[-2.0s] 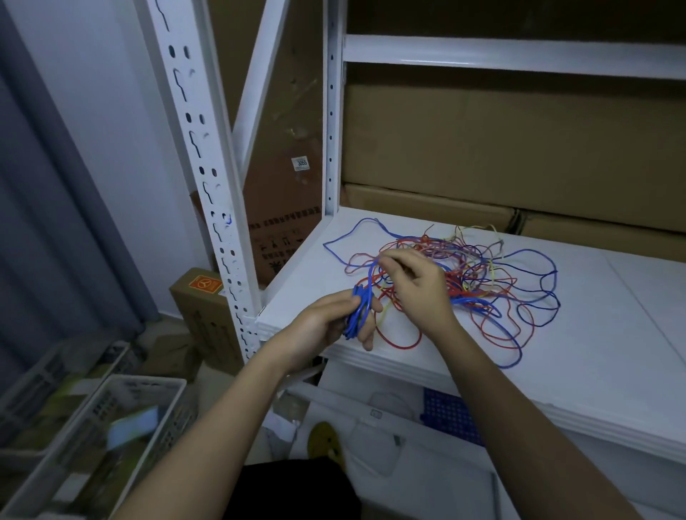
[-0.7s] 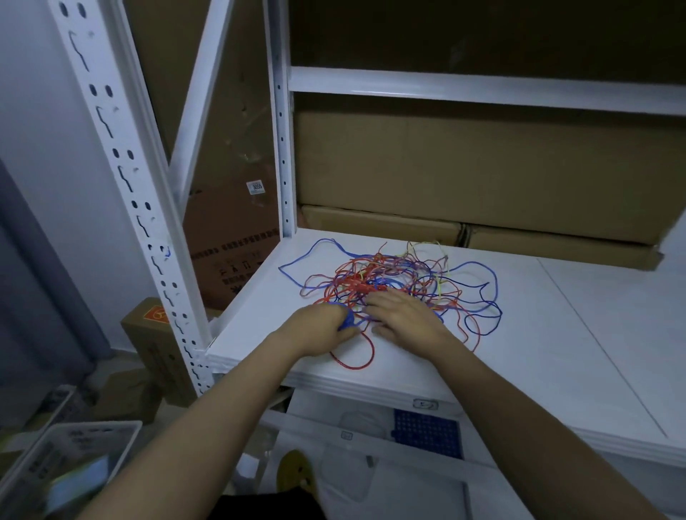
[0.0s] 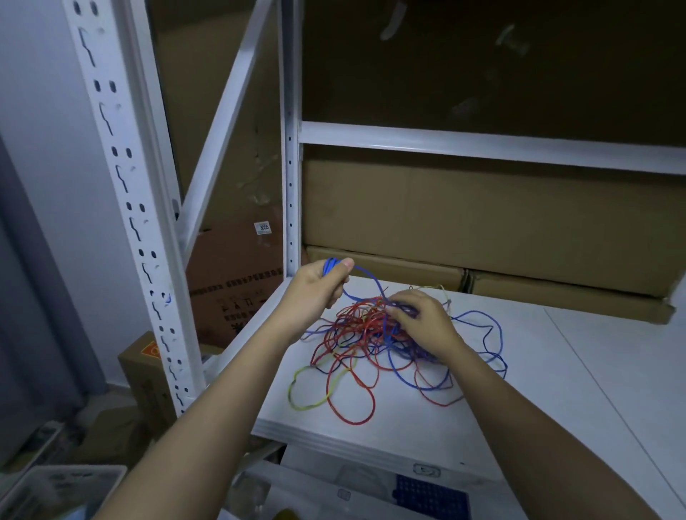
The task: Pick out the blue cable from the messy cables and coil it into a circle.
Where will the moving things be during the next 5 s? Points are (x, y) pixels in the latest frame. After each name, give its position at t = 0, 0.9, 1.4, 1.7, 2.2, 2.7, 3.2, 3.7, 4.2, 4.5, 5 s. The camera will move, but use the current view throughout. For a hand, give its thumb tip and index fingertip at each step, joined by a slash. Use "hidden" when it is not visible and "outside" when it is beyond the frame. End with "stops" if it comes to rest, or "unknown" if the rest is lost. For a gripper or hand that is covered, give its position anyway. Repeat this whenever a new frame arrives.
blue cable: (332, 266) (351, 257) (335, 260) (339, 266) (324, 259) (298, 256) (296, 260) (279, 258) (293, 260) (276, 269) (302, 328)
tangle of red, dark blue and yellow cables: (370, 335) (392, 330) (407, 342) stops
left hand: (349, 257)/(341, 284) (364, 245)/(361, 268) (347, 245)/(349, 271) (363, 260)/(346, 280) (333, 261)/(324, 273) (312, 257)/(305, 269) (316, 258)/(295, 270) (294, 248)/(281, 270) (289, 232)/(305, 252) (295, 265)/(303, 277) (320, 332)/(294, 347)
right hand: (390, 307)/(386, 302) (419, 251)/(416, 254) (403, 243)/(401, 242) (373, 246)/(370, 244) (400, 228)/(394, 230) (410, 253)/(400, 255) (399, 236)/(395, 249) (362, 248)/(362, 253) (316, 302)/(311, 306) (311, 338)/(306, 335) (321, 335)/(333, 334)

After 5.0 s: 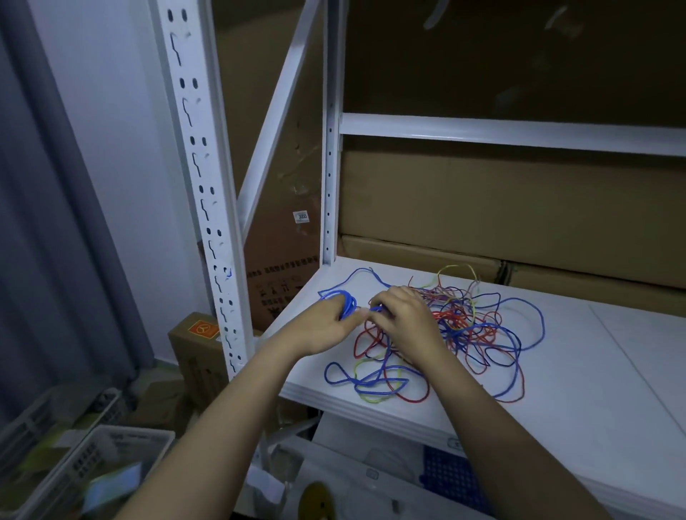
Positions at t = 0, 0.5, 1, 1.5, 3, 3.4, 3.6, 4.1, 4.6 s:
blue cable: (346, 305) (319, 289) (334, 278) (322, 291) (350, 324) (351, 299) (360, 269) (352, 240) (352, 258)
left hand: (364, 308)/(341, 320) (336, 283)/(339, 305) (348, 269)/(354, 291) (322, 270)/(318, 300) (354, 302)/(351, 336) (349, 277)/(358, 308) (354, 249)/(368, 277) (356, 233)/(377, 245) (365, 263)/(358, 278)
right hand: (363, 312)/(374, 312) (390, 321)/(388, 314) (353, 323)/(353, 304) (405, 271)/(390, 288) (362, 301)/(356, 301) (366, 292)/(356, 316) (372, 274)/(357, 289) (357, 299)/(349, 307) (399, 282)/(388, 284)

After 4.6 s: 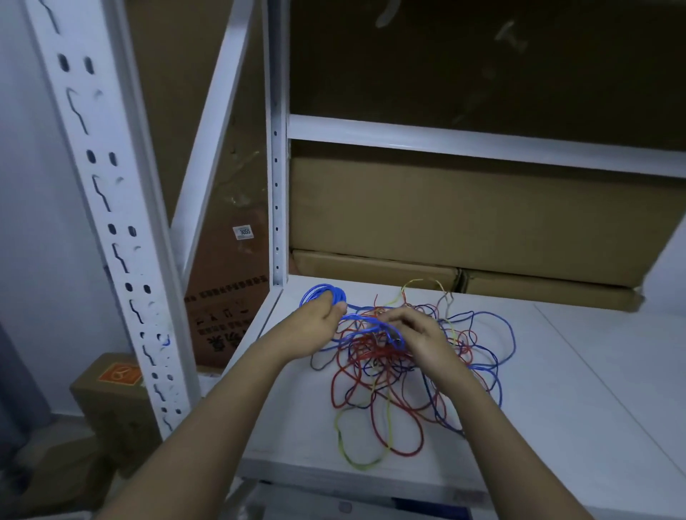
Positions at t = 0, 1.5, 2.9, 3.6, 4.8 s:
blue cable: (328, 295) (365, 285) (379, 280) (432, 264) (429, 270)
left hand: (345, 301)/(337, 318) (394, 301)/(362, 300) (403, 282)/(381, 300) (451, 271)/(436, 281) (440, 255)/(451, 264)
right hand: (386, 320)/(375, 324) (440, 291)/(436, 294) (469, 300)/(450, 293) (462, 225)/(458, 219) (436, 286)/(438, 292)

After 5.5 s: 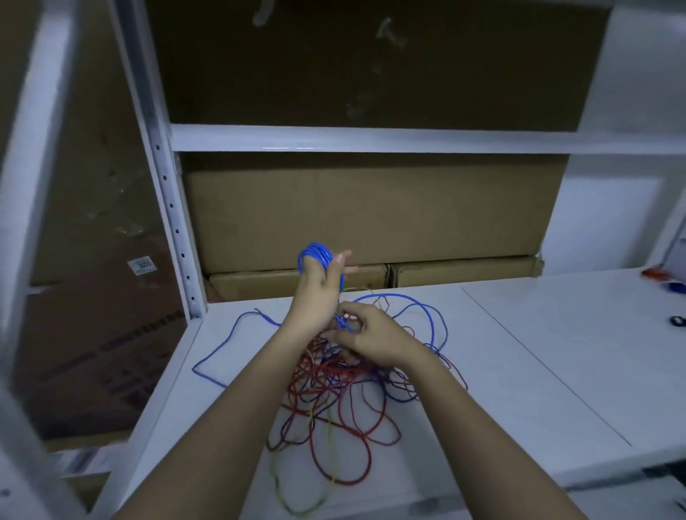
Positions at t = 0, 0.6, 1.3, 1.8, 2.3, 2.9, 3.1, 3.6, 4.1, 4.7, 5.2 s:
blue cable: (319, 256) (290, 219) (343, 283) (228, 231) (187, 221) (98, 258) (128, 278) (244, 251) (325, 247) (381, 289) (349, 322)
left hand: (337, 253)/(342, 263) (323, 228)/(305, 230) (381, 293)/(341, 313) (256, 227)/(244, 260) (208, 208)/(180, 260) (138, 233)/(133, 288) (169, 251)/(161, 300) (266, 239)/(263, 285) (376, 221)/(358, 278) (419, 257)/(441, 265) (395, 326)/(363, 342)
right hand: (327, 331)/(332, 331) (390, 316)/(393, 321) (484, 242)/(440, 267) (457, 286)/(450, 297) (370, 296)/(372, 232) (327, 305)/(309, 296) (371, 289)/(344, 307) (370, 341)/(352, 304) (481, 243)/(453, 242) (418, 350)/(411, 354) (425, 395)/(415, 406)

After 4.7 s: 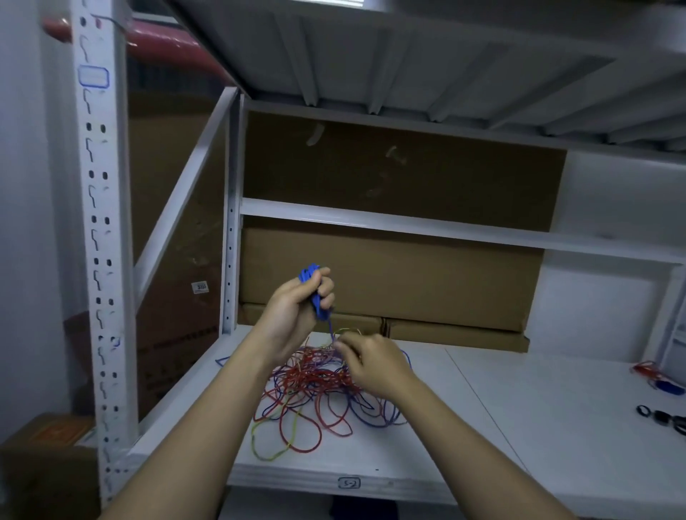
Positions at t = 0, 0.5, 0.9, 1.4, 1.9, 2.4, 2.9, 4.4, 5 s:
blue cable: (315, 292) (299, 308) (299, 329) (269, 338) (256, 307) (251, 280) (247, 273) (248, 269) (274, 310)
tangle of red, dark blue and yellow cables: (316, 381) (316, 381) (316, 381) (316, 381) (316, 381) (316, 381) (306, 381) (292, 373) (287, 381)
left hand: (322, 272)/(330, 277) (323, 315)/(308, 324) (318, 331)/(299, 353) (256, 309)/(252, 343) (237, 281)/(240, 312) (220, 250)/(224, 274) (234, 254)/(239, 274) (224, 239)/(235, 251) (291, 312)/(275, 330)
right hand: (339, 337)/(340, 344) (330, 351)/(326, 359) (319, 327)/(320, 327) (307, 365)/(301, 377) (337, 304)/(333, 304) (328, 323)/(324, 335) (323, 255)/(317, 258) (326, 317)/(323, 315) (333, 325)/(327, 318)

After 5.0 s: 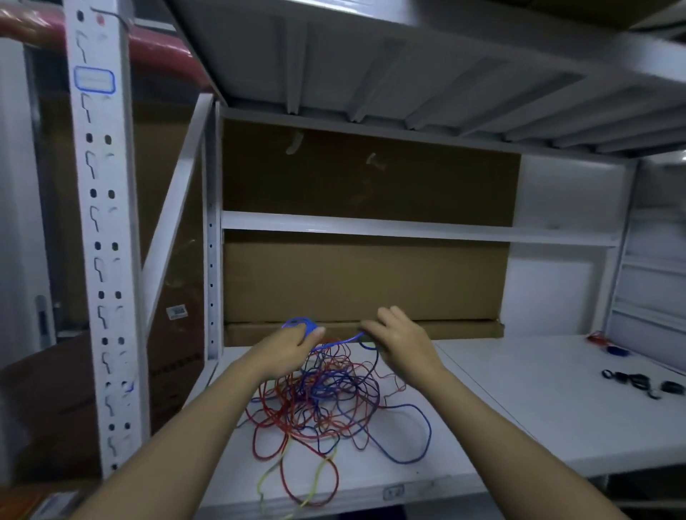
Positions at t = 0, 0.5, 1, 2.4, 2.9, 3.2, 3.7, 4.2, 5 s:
blue cable: (304, 327) (319, 323) (318, 305) (307, 328) (303, 308) (313, 302) (313, 287) (315, 273) (316, 271)
tangle of red, dark blue and yellow cables: (319, 397) (319, 397) (319, 397) (307, 394) (314, 387) (318, 390) (323, 381) (328, 372) (325, 374)
left hand: (322, 327)/(305, 348) (321, 290)/(327, 327) (310, 283)/(329, 285) (313, 325)/(301, 346) (315, 298)/(307, 326) (326, 291)/(324, 318) (324, 275)/(326, 305) (329, 264)/(330, 290) (318, 240)/(326, 265)
right hand: (370, 335)/(361, 328) (344, 304)/(348, 335) (345, 343)/(337, 355) (332, 352)/(332, 360) (345, 317)/(347, 323) (350, 351)/(356, 353) (354, 301)/(360, 308) (362, 246)/(359, 246) (363, 261)/(360, 274)

